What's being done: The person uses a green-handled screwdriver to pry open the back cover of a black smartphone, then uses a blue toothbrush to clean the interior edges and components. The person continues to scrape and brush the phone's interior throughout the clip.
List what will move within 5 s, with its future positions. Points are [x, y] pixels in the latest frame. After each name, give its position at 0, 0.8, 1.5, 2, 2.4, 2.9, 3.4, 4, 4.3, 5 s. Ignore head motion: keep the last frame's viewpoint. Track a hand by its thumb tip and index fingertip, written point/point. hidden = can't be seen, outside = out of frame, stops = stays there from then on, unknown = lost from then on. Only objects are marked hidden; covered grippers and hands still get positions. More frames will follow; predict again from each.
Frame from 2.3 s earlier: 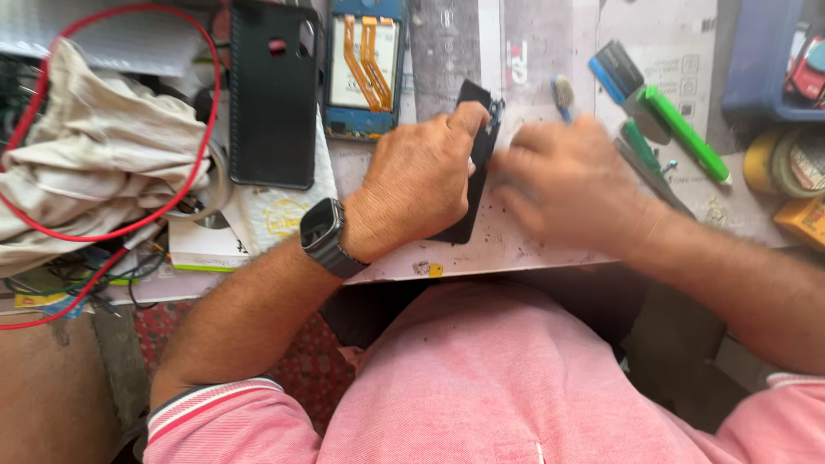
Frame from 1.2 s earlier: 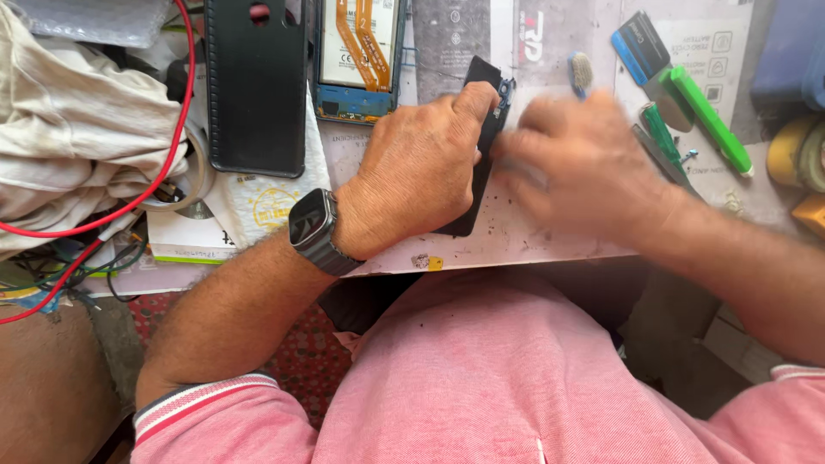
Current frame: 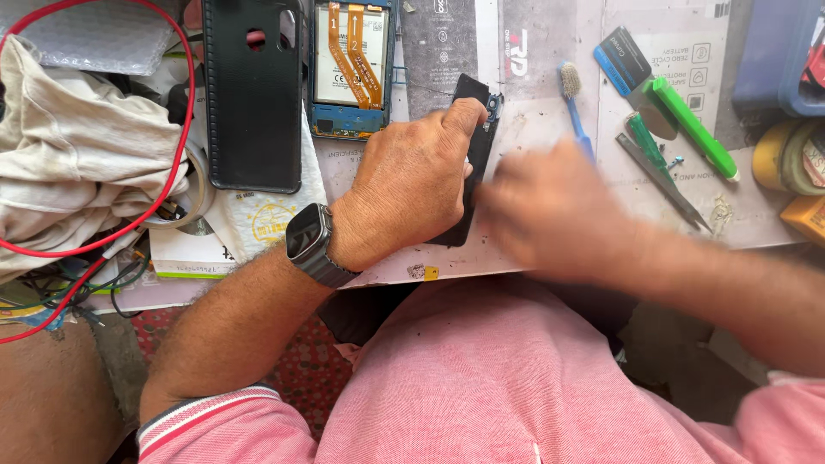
black phone back cover: [474, 160] [474, 158] [471, 160] [470, 161] [473, 160] [471, 162] [469, 163] [473, 147] [467, 142] [474, 162]
left hand: [466, 167]/[475, 115] [464, 166]/[471, 119] [463, 170]/[471, 119] [462, 168]/[468, 118] [462, 170]/[468, 119] [459, 168]/[467, 119] [461, 169]/[469, 121] [470, 138]/[466, 87] [467, 96]/[442, 69] [465, 171]/[475, 117]
right hand: [491, 217]/[485, 188] [503, 227]/[494, 203] [514, 253]/[489, 242] [500, 237]/[481, 219] [496, 251]/[485, 240] [476, 264]/[462, 250] [486, 248]/[478, 230] [491, 275]/[520, 184] [487, 272]/[499, 219] [505, 210]/[499, 167]

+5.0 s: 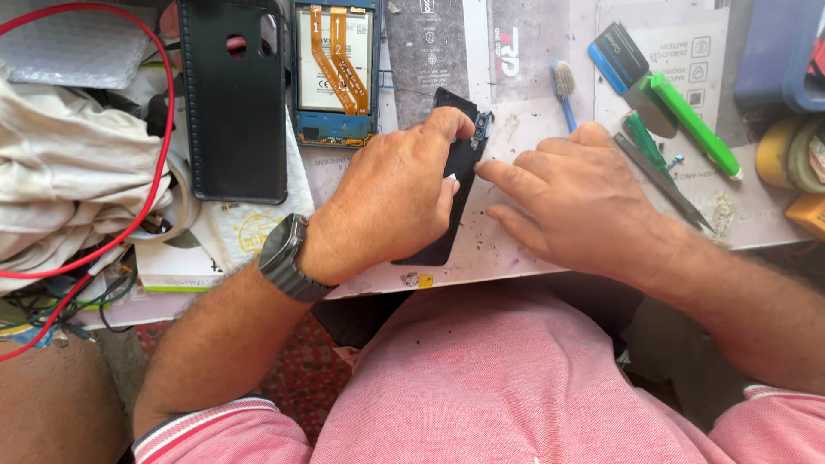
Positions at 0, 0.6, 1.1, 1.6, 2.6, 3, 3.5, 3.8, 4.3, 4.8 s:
left hand: [451, 182]/[458, 128] [444, 186]/[457, 136] [443, 182]/[458, 136] [439, 186]/[456, 138] [437, 186]/[454, 139] [439, 189]/[454, 138] stops
right hand: [493, 221]/[485, 178] [483, 219]/[481, 170] [493, 232]/[491, 178] [493, 221]/[494, 155] [490, 236]/[492, 170] [489, 254]/[492, 187] [477, 244]/[477, 163] [486, 250]/[485, 164] [484, 252]/[486, 171] [480, 262]/[478, 177]

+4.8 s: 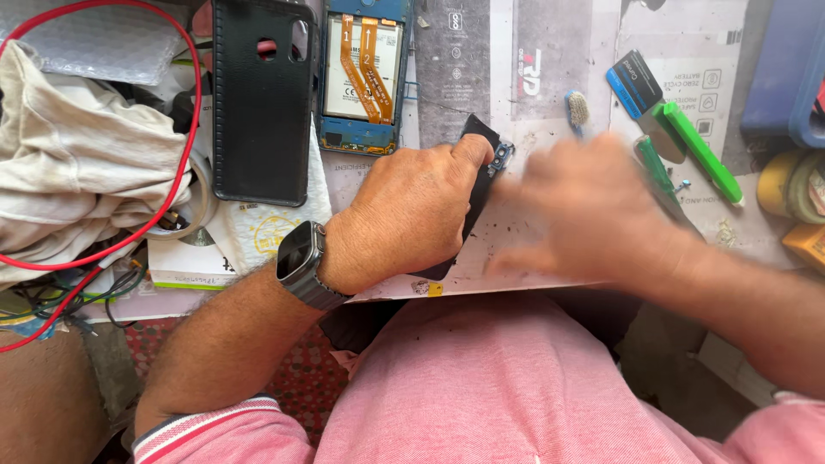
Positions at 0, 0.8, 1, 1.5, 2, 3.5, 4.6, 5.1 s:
left hand: [457, 203]/[476, 153] [457, 201]/[477, 151] [458, 200]/[476, 151] [460, 201]/[480, 149] [459, 202]/[478, 155] [460, 231]/[493, 161] [456, 239]/[491, 167] [456, 240]/[493, 171]
right hand: [495, 273]/[496, 188] [497, 277]/[514, 202] [499, 264]/[517, 221] [498, 262]/[505, 192] [484, 290]/[491, 218] [523, 200]/[521, 182] [524, 208]/[522, 184] [527, 198]/[526, 174]

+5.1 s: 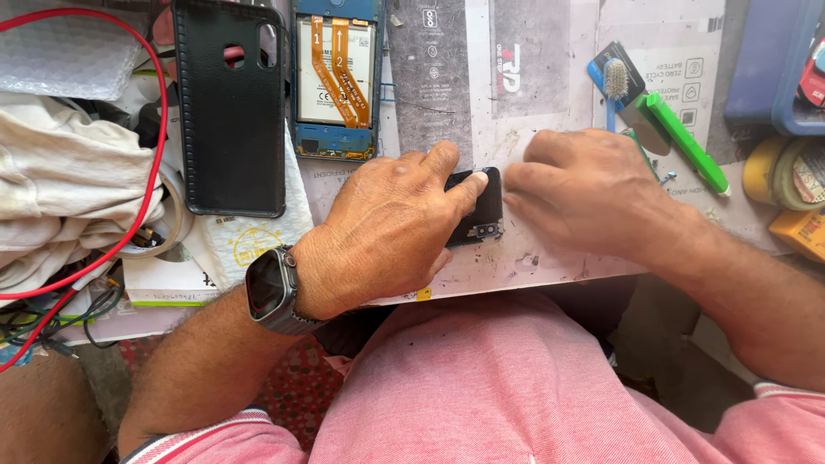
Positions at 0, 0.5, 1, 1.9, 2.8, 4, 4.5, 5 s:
black phone back cover: [464, 214] [462, 213] [465, 211] [464, 210] [463, 210] [448, 206] [454, 188] [466, 164]
left hand: [442, 250]/[476, 179] [440, 251]/[475, 177] [441, 246]/[475, 175] [439, 250]/[475, 174] [439, 249]/[473, 173] [438, 164]/[427, 154] [444, 176]/[438, 173] [458, 157]/[457, 132]
right hand: [512, 204]/[510, 180] [514, 202]/[509, 181] [513, 213]/[508, 188] [522, 228]/[509, 205] [524, 242]/[522, 233] [469, 357]/[438, 303] [489, 249]/[493, 223] [641, 173]/[651, 170]

